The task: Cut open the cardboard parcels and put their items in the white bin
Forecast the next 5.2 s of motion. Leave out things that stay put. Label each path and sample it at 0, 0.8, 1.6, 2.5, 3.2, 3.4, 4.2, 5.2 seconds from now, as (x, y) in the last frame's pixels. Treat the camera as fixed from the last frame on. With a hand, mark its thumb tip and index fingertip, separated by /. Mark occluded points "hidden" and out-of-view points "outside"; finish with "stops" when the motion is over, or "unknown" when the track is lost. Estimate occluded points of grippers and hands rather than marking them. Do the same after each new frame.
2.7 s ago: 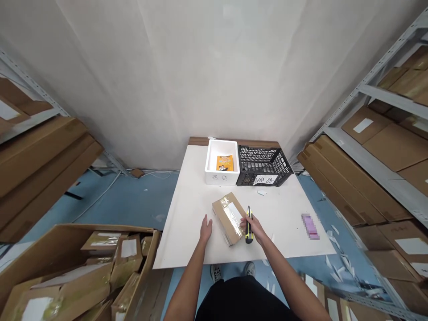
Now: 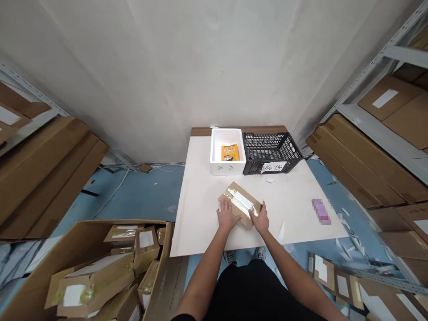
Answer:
small taped cardboard parcel: (240, 205) (233, 204) (234, 205) (236, 202) (240, 212) (233, 202) (233, 199) (231, 198)
black and yellow utility knife: (261, 212) (260, 207) (260, 210) hidden (259, 209) (254, 187) (260, 204) (268, 216)
left hand: (241, 214)/(230, 199) (237, 215)/(230, 201) (237, 216)/(230, 202) (228, 204)/(224, 197) (233, 212)/(234, 202) (232, 208)/(227, 203) (239, 210)/(232, 197) (238, 208)/(230, 196)
right hand: (252, 209)/(264, 201) (256, 201)/(257, 202) (259, 214)/(259, 210) unknown

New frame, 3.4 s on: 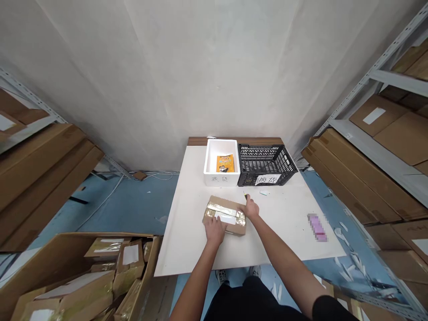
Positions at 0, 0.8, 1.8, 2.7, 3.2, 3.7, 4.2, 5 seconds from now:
small taped cardboard parcel: (225, 216) (226, 212) (224, 211) (229, 213) (246, 216) (249, 216) (252, 217) (254, 216)
black and yellow utility knife: (248, 201) (253, 219) (261, 232) (281, 220) stops
left hand: (224, 222)/(220, 217) (232, 224)/(225, 210) (231, 222)/(223, 209) (228, 215)/(222, 202) (242, 217)/(233, 214) (243, 220)/(234, 217) (246, 220)/(237, 216) (243, 228)/(242, 224)
right hand: (240, 206)/(247, 197) (247, 209)/(249, 215) (255, 223)/(257, 230) (249, 219)/(257, 213) (251, 208)/(256, 200) (249, 213)/(253, 200) (263, 214)/(259, 204) (266, 213)/(264, 211)

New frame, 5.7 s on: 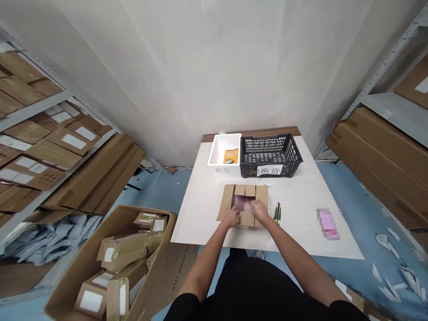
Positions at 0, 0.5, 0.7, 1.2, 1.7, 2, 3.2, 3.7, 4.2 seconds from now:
left hand: (238, 215)/(240, 210) (240, 223)/(240, 220) (241, 233)/(240, 215) (241, 226)/(239, 220) (242, 227)/(239, 223) (242, 227)/(239, 223) (238, 214)/(239, 204) (251, 218)/(251, 209) (230, 209)/(231, 200)
right hand: (254, 207)/(249, 205) (249, 200)/(242, 194) (248, 195)/(241, 187) (247, 190)/(245, 180) (234, 206)/(239, 194) (234, 206)/(238, 191) (247, 201)/(250, 196) (258, 204)/(259, 201) unknown

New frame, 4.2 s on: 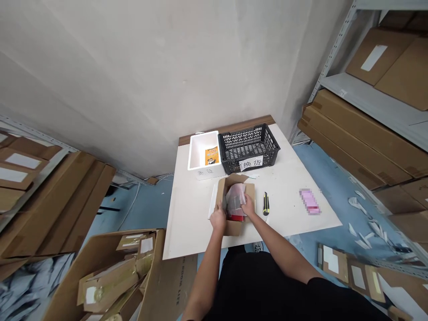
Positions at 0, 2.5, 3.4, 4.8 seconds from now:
small taped cardboard parcel: (233, 204) (178, 217) stops
red and black book: hidden (239, 205) (239, 179) (220, 171)
left hand: (220, 212)/(219, 201) (235, 214)/(233, 214) (227, 193)/(224, 185) (219, 189)/(214, 174)

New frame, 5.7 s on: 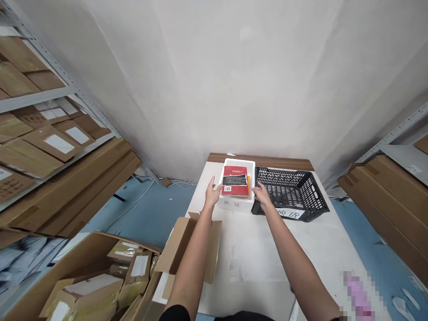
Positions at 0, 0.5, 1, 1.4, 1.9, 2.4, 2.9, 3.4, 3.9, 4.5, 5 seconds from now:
small taped cardboard parcel: (189, 257) (189, 257) (189, 257) (189, 257) (189, 257) (190, 251) (203, 249) (253, 240) outside hidden hidden
translucent white packing wrap: (257, 274) (257, 274) (257, 274) (272, 261) (244, 268) (219, 261) (196, 255) (247, 249) outside hidden hidden
left hand: (222, 184)/(214, 176) (236, 216)/(231, 207) (259, 296)/(254, 282) (263, 290)/(262, 273) (229, 292)/(236, 281) (185, 278)/(188, 263) (190, 290)/(192, 284) (233, 280)/(237, 276) outside unknown
right hand: (251, 189)/(256, 182) (267, 224)/(267, 212) (279, 292)/(276, 276) (276, 284)/(275, 272) (243, 271)/(238, 263) unknown

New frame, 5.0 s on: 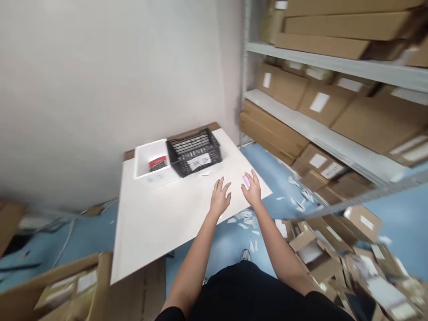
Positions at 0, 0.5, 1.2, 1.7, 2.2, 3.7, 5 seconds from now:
black and yellow utility knife: (217, 194) (217, 194) (217, 194) (217, 194) (217, 194) (217, 194) (206, 182)
long taped cardboard parcel: outside outside outside outside outside (177, 203) (180, 205)
left hand: (229, 194)/(231, 184) (96, 269)/(87, 258) outside outside outside (166, 222)/(167, 213) (167, 214)/(166, 196)
right hand: (244, 185)/(244, 174) (123, 241)/(113, 229) outside outside outside (187, 216)/(179, 207) (203, 187)/(207, 184)

